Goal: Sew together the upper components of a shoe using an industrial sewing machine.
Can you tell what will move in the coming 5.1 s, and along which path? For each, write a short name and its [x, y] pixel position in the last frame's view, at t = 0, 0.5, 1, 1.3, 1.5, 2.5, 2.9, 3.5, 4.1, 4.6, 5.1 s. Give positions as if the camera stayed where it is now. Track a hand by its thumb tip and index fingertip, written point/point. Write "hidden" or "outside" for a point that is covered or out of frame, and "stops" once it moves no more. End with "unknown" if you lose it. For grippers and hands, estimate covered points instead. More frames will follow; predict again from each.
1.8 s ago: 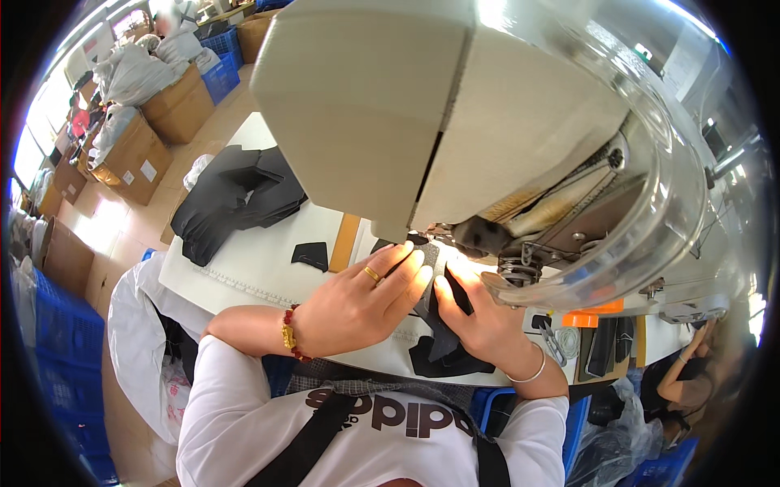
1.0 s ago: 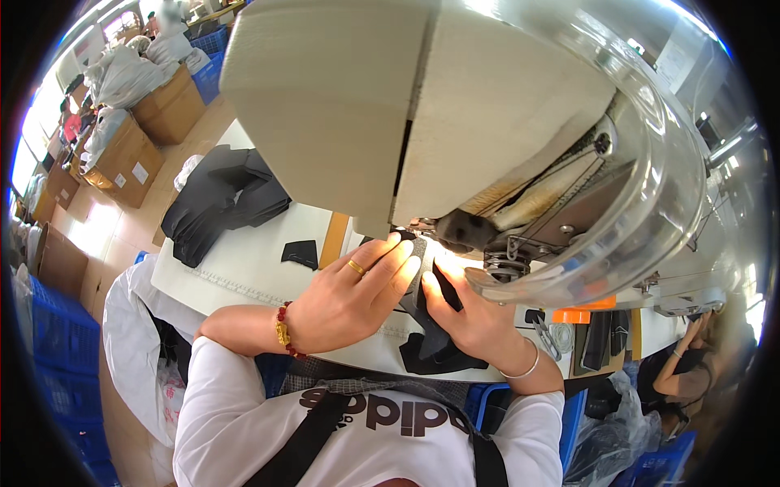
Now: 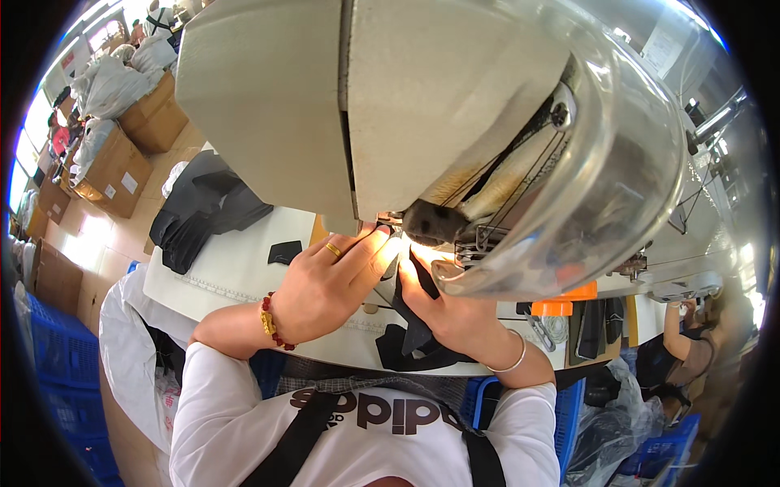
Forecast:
black shoe upper panel: [413, 298] [415, 296] [416, 296] [414, 287] [414, 283] [404, 261] [406, 248] [390, 233] [280, 89] [243, 168] hidden
black shoe upper panel: [412, 357] [412, 357] [412, 357] [412, 357] [412, 357] [412, 357] [412, 357] [412, 357] [412, 357] [448, 311] [458, 362]
left hand: [357, 276]/[378, 251] [361, 276]/[379, 250] [365, 276]/[378, 258] [358, 275]/[371, 256] [361, 269]/[379, 250] [347, 265]/[374, 249] [361, 252]/[387, 231] [353, 204]/[362, 195] [238, 125]/[250, 118] [225, 219]/[225, 206] [288, 255]/[290, 252]
right hand: [426, 284]/[415, 268] [423, 288]/[411, 270] [428, 291]/[411, 272] [425, 279]/[407, 259] [423, 276]/[410, 257] [430, 299]/[422, 300] [424, 292]/[421, 275] [433, 281]/[424, 277] [475, 255]/[480, 245] [473, 257]/[468, 230] [502, 302]/[511, 260]

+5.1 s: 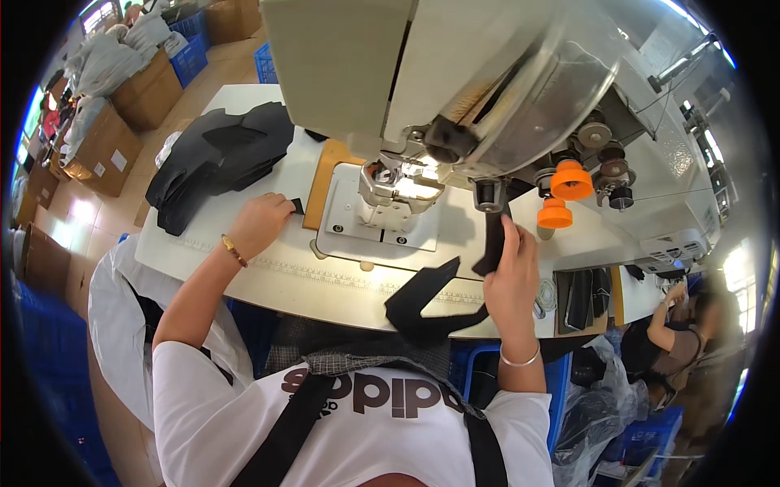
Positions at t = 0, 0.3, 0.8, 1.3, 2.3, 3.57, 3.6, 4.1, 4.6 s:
black shoe upper panel: [469, 292] [433, 261] [419, 248] [416, 245] [414, 250] [413, 255] [414, 256] [416, 255] [420, 250]
small black patch: [296, 206] [313, 164] [388, 173] [374, 179] [392, 175] stops
left hand: [287, 215]/[289, 212] [290, 179]/[298, 167] [368, 223]/[385, 203] [375, 242]/[392, 211] [377, 231]/[392, 202] [368, 226]/[385, 197] stops
right hand: [497, 262]/[507, 221] [446, 277]/[438, 249] [426, 251]/[410, 233] [423, 250]/[414, 238] [419, 243]/[414, 236] [421, 236]/[414, 229] [422, 236]/[416, 230] [424, 236]/[416, 231] [420, 237]/[413, 225]

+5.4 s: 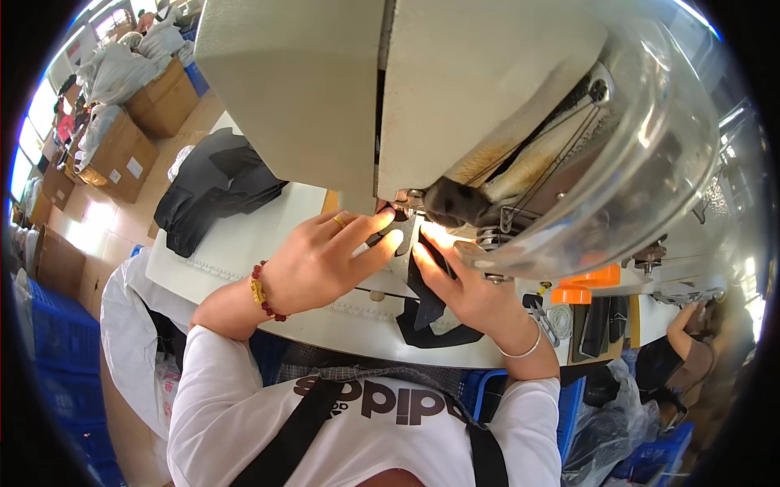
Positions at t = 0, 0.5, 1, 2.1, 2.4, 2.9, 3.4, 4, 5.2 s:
black shoe upper panel: [424, 280] [421, 259] [414, 249] [428, 221] [351, 107] [235, 154] hidden hidden hidden
stack of black shoe uppers: [216, 185] [216, 185] [216, 185] [216, 185] [216, 185] [232, 178] [226, 179] [261, 252] [265, 248]
left hand: [364, 260]/[386, 237] [366, 266]/[382, 249] [358, 248]/[385, 230] [358, 150]/[368, 132] [347, 98]/[354, 91] [178, 188]/[176, 177] [193, 171]/[204, 183] [247, 301]/[282, 315] [220, 214]/[244, 225]
right hand: [433, 275]/[415, 253] [430, 292]/[425, 302] [437, 277]/[434, 282] [461, 264]/[450, 257] [435, 276]/[430, 268] [268, 285]/[264, 266] [210, 201]/[237, 179] [298, 270]/[293, 230] [263, 222]/[301, 192]

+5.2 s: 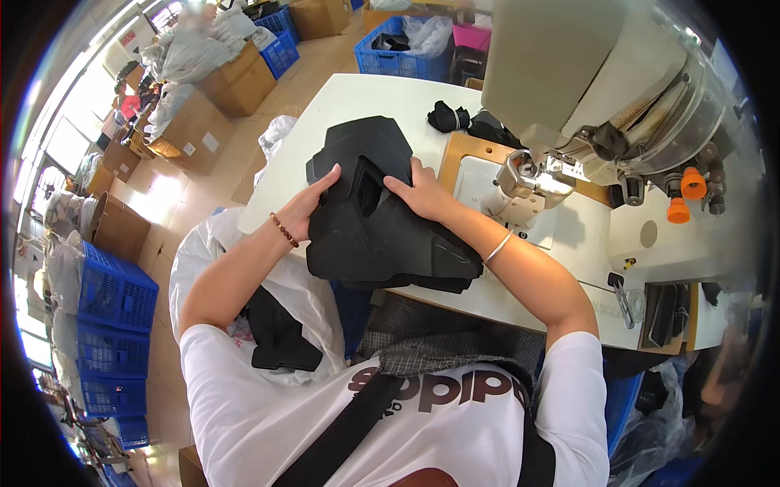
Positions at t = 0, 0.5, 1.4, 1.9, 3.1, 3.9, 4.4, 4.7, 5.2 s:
stack of black shoe uppers: [378, 207] [386, 213] [365, 256] [464, 240] [474, 240] [460, 232] [444, 246] [445, 239] [445, 232]
left hand: [339, 168]/[360, 183] [347, 172]/[369, 186] [316, 167]/[332, 120] [412, 251]/[426, 185] [422, 268]/[439, 209] [384, 261]/[411, 211] [392, 270]/[411, 221] [384, 256]/[398, 211] [394, 263]/[394, 215]
right hand: [381, 180]/[414, 159] [389, 187]/[418, 160] [485, 323]/[505, 229] [504, 314]/[554, 241] [480, 294]/[553, 223] [494, 295]/[540, 224] [511, 305]/[543, 238] [499, 302]/[532, 233] [498, 320]/[519, 241]

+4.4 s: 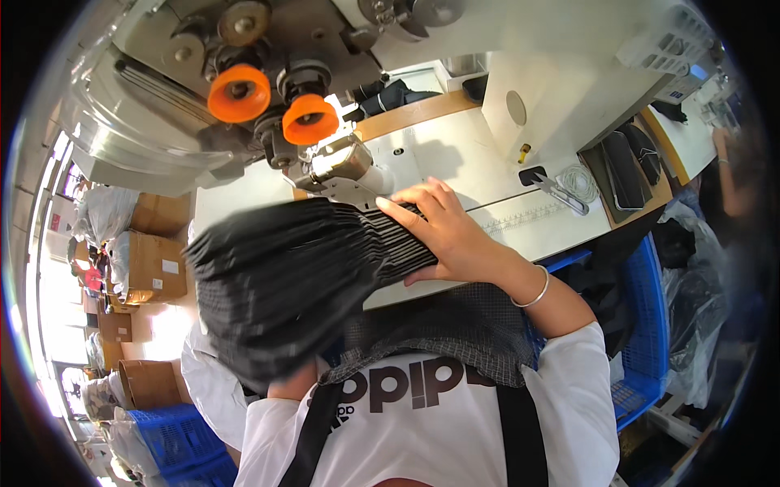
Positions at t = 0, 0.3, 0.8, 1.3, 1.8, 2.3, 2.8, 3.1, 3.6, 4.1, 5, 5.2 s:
stack of black shoe uppers: [305, 270] [310, 261] [292, 262] [317, 286] [319, 294] [318, 301] [316, 306] stops
metal thread snips: [561, 195] [561, 195] [561, 195] [561, 195] hidden hidden hidden hidden hidden [542, 189] [420, 314] [416, 313]
left hand: [295, 307]/[293, 255] [285, 299]/[282, 253] [284, 305]/[274, 262] [261, 277]/[295, 280] [325, 377]/[370, 352] [317, 337]/[383, 312] [324, 332]/[389, 307] [326, 333]/[394, 306] [333, 324]/[402, 301] [357, 378]/[344, 358] [363, 317]/[353, 297] [361, 316]/[353, 293]
right hand: [411, 280]/[384, 205] [407, 280]/[379, 205] [401, 303]/[365, 224] [352, 304]/[363, 273] [352, 300]/[376, 281] [353, 315]/[374, 290] [356, 303]/[378, 279] [355, 296]/[381, 278] [365, 287]/[392, 271] [553, 200]/[549, 193] [444, 304]/[431, 292] [433, 302]/[420, 292]

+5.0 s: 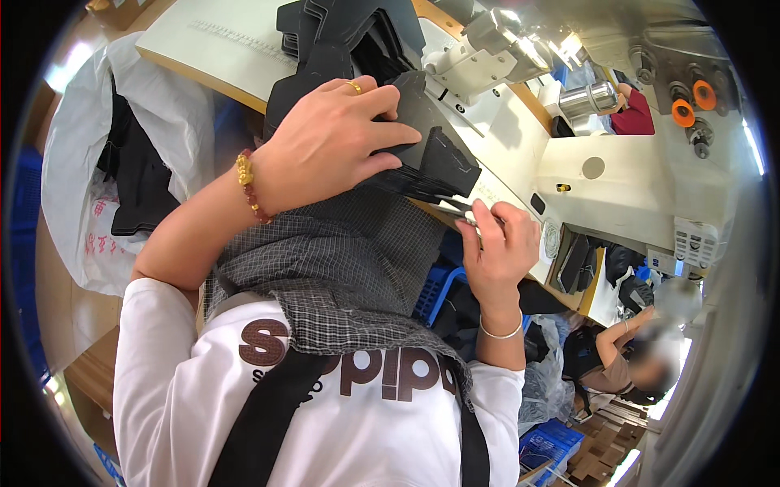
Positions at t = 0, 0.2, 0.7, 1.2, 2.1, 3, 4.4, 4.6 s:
metal thread snips: [458, 208] [456, 205] [446, 193] [436, 183] [441, 190] [438, 207] [427, 200] [404, 224]
right hand: [455, 219]/[480, 200] [449, 209]/[467, 191] [443, 194]/[456, 186] [447, 183]/[454, 189] [440, 193]/[455, 188] [435, 208]/[447, 207] [421, 208]/[439, 203] [403, 232]/[415, 225]

